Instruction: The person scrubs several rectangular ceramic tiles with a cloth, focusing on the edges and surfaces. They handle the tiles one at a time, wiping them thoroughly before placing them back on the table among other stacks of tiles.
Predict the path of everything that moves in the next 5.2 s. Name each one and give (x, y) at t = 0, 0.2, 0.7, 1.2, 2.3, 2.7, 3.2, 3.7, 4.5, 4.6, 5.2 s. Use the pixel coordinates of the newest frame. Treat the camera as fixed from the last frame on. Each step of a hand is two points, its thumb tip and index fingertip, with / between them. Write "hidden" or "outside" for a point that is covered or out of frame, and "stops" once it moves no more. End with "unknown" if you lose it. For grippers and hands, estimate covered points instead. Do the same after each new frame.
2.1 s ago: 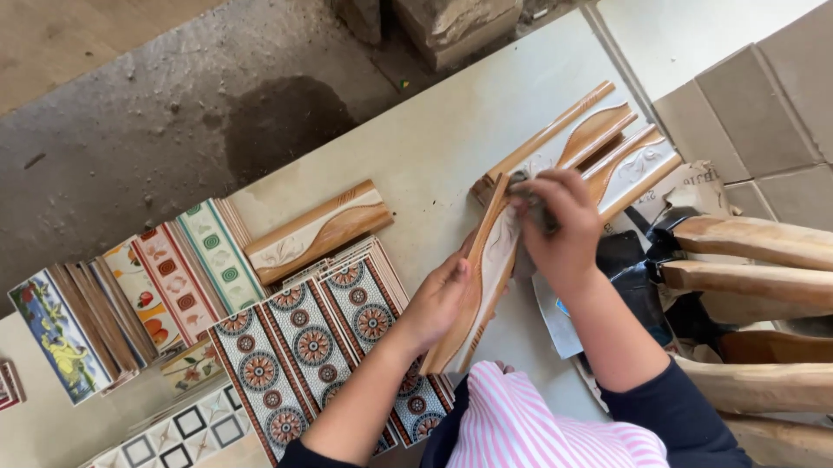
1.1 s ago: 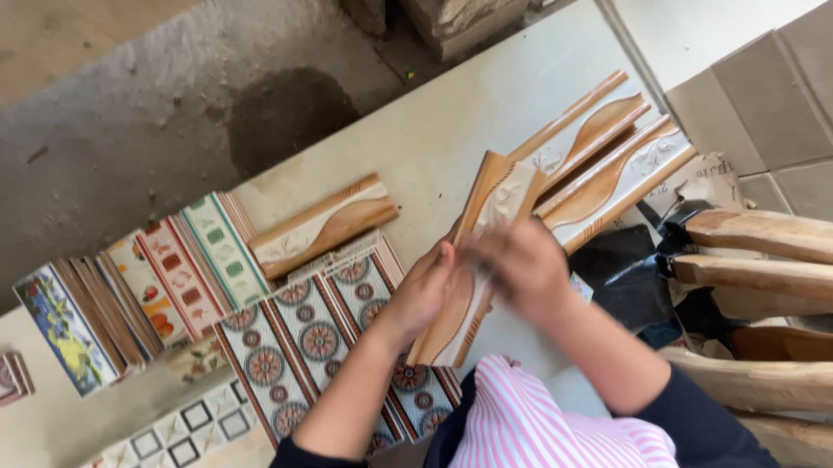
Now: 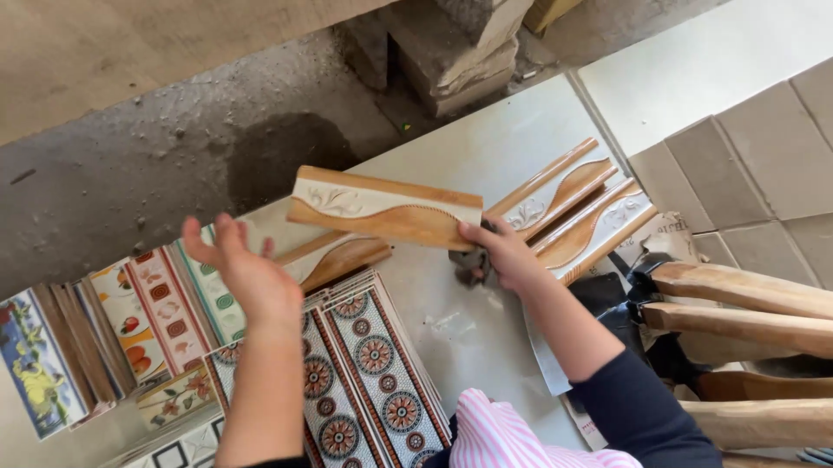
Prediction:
wood-and-white embossed border tile: (385, 208) (373, 215) (329, 256) (322, 254) (316, 261) stops
wood-and-white embossed border tile: (592, 233) (592, 233) (592, 233) (592, 233) (592, 233) (592, 233) (592, 233) (591, 227) (488, 250) (495, 237) (483, 295)
grey cloth: (471, 263) (457, 256) (410, 260) (387, 241) (465, 277) (526, 285) (536, 292) (547, 291) (518, 309) (524, 288) (503, 206)
left hand: (227, 221)/(197, 218) (239, 218)/(235, 203) (297, 266)/(281, 240) (304, 278)/(279, 259) (278, 235)/(264, 212) (438, 268)/(443, 249) (440, 287)/(440, 274) (439, 288)/(438, 271) (449, 302)/(450, 251) (459, 301)/(460, 259) (448, 278)/(500, 313)
right hand: (459, 224)/(461, 219) (433, 211)/(431, 217) (369, 239)/(385, 249) (374, 245)/(374, 215) (444, 273)/(445, 241) (549, 303)/(525, 248) (562, 309)/(536, 248) (555, 296)/(568, 236) (520, 294)/(526, 197) (537, 279)/(553, 180) (491, 222)/(491, 201)

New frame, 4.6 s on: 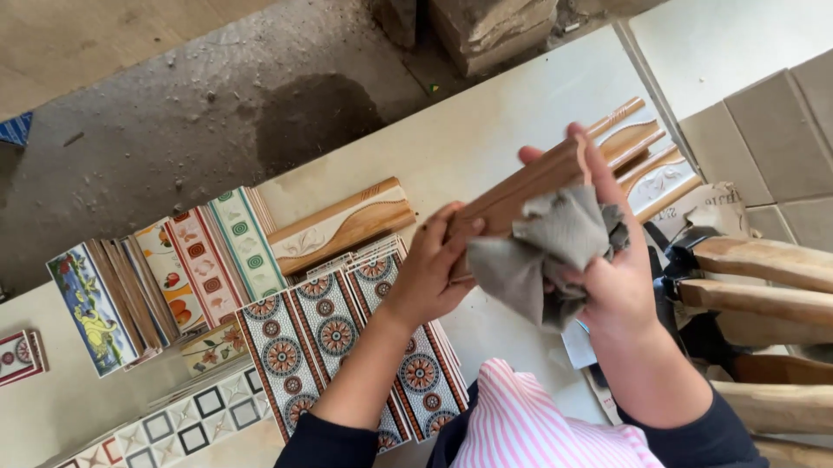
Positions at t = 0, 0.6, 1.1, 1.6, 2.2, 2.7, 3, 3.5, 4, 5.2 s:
wood-and-white embossed border tile: (521, 204) (506, 265) (498, 231) (488, 209) (477, 211) (484, 220) (479, 220) (491, 225) (486, 233) (436, 264)
grey cloth: (547, 256) (532, 172) (562, 165) (473, 267) (463, 259) (480, 261) (476, 268) (483, 270) (478, 273) (433, 304)
left hand: (480, 270)/(483, 227) (470, 246)/(522, 284) (451, 235)/(517, 267) (437, 227)/(494, 247) (417, 221)/(478, 246) (464, 244)/(500, 274) (452, 242)/(494, 265) (447, 251)/(508, 268) (435, 264)/(504, 272) (382, 291)/(458, 309)
right hand: (561, 247)/(587, 141) (518, 189)/(519, 167) (554, 179)/(553, 166) (441, 340)/(432, 328) (441, 333)/(428, 296) (448, 337)/(437, 302) (455, 336)/(444, 307) (463, 342)/(456, 307) (464, 345)/(453, 312) (420, 386)/(400, 347)

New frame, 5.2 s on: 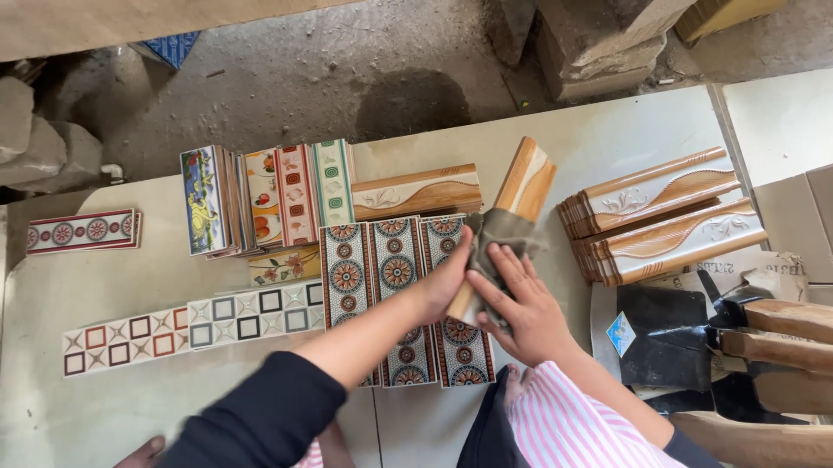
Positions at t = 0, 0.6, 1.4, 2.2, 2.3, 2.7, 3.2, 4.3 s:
wood-and-white embossed border tile: (504, 230) (375, 246) (382, 274) (397, 294) (399, 297) (396, 299) (398, 305) (407, 302)
grey cloth: (504, 247) (372, 237) (378, 261) (466, 346) (466, 348) (463, 350) (463, 357) (415, 278)
left hand: (463, 225)/(520, 264) (297, 251)/(412, 271) (353, 266)/(414, 296) (398, 330)/(381, 334) (389, 330)/(376, 340) (379, 334)/(363, 341) (381, 327)/(364, 313) (422, 427)/(428, 343)
right hand: (472, 317)/(465, 276) (364, 331)/(337, 269) (368, 293)/(375, 284) (422, 301)/(441, 300) (423, 305)/(441, 302) (427, 308)/(445, 310) (428, 314)/(449, 322) (404, 324)/(382, 300)

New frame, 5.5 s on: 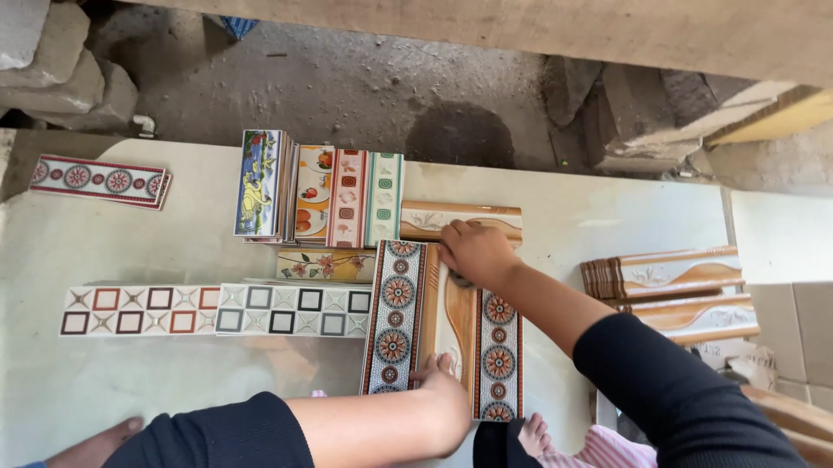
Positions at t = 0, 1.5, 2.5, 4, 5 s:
grey cloth: (461, 273) (467, 303) (463, 300) (455, 287) (453, 286)
left hand: (447, 444)/(458, 393) (442, 395)/(454, 368) (431, 312)/(433, 246) (440, 352)/(433, 265) (440, 351)/(433, 264)
right hand: (445, 254)/(453, 248) (449, 344)/(434, 321) (450, 342)/(436, 313) (447, 307)/(440, 285) (450, 306)/(440, 285)

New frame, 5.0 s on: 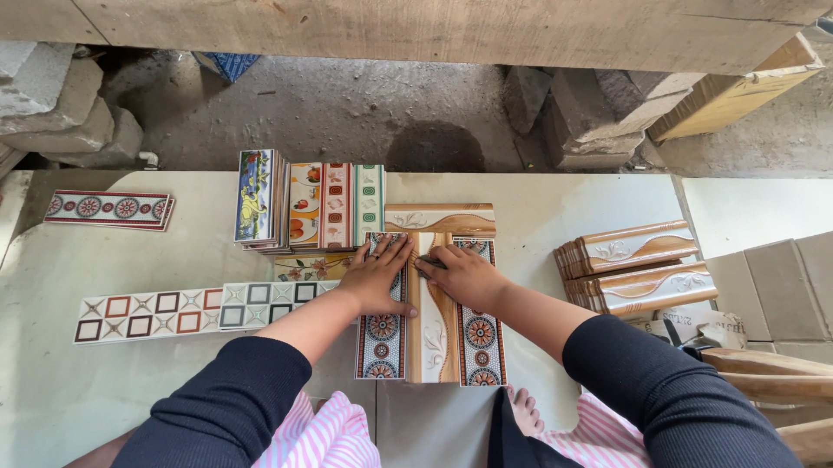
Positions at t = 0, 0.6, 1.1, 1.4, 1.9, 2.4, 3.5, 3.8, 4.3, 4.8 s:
wood-and-white embossed border tile: (432, 308) (434, 308) (433, 307) (432, 307) (429, 306) (428, 307) (427, 298) (441, 297) (439, 290) (434, 290)
grey cloth: (432, 264) (433, 264) (433, 264) (436, 263) (446, 299) (450, 292) (458, 264) (453, 288) (435, 290) (457, 288)
left hand: (422, 316)/(412, 244) (422, 317)/(412, 245) (420, 313)/(412, 247) (419, 311)/(414, 245) (416, 309)/(441, 241) (440, 339)/(408, 274) (410, 366)/(399, 300) (384, 336)/(416, 279) (380, 309)/(385, 264) (385, 315)/(379, 264)
right hand: (430, 281)/(421, 264) (430, 282)/(421, 264) (432, 282)/(423, 263) (433, 281)/(424, 262) (436, 322)/(425, 308) (438, 309)/(425, 297) (455, 276)/(450, 262) (434, 317)/(426, 311) (427, 306)/(421, 299) (457, 307)/(447, 299)

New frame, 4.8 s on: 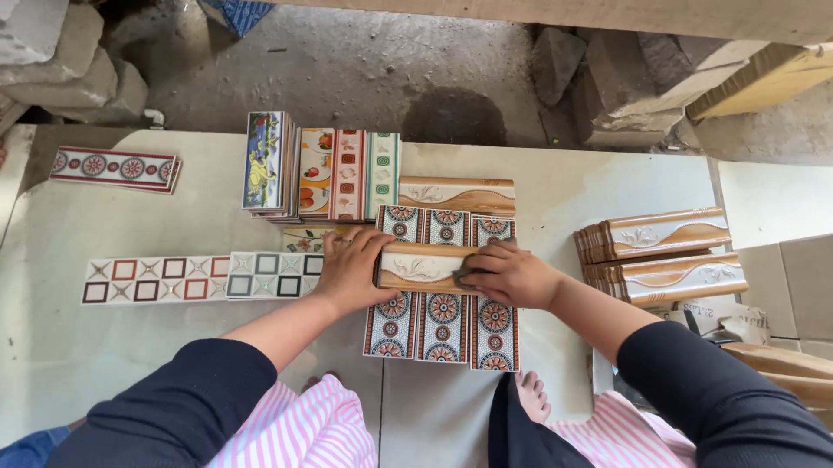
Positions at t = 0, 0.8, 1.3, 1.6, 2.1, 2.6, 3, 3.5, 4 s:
grey cloth: (474, 269) (393, 256) (500, 238) (435, 241) (466, 265) (444, 245) (431, 248) (575, 226) (429, 257)
right hand: (473, 288)/(462, 280) (391, 282)/(381, 262) (486, 262)/(486, 242) (409, 279)/(390, 263) (461, 295)/(443, 278) (440, 266)/(425, 249) (429, 276)/(412, 258) (518, 261)/(535, 259) (434, 298)/(412, 277)

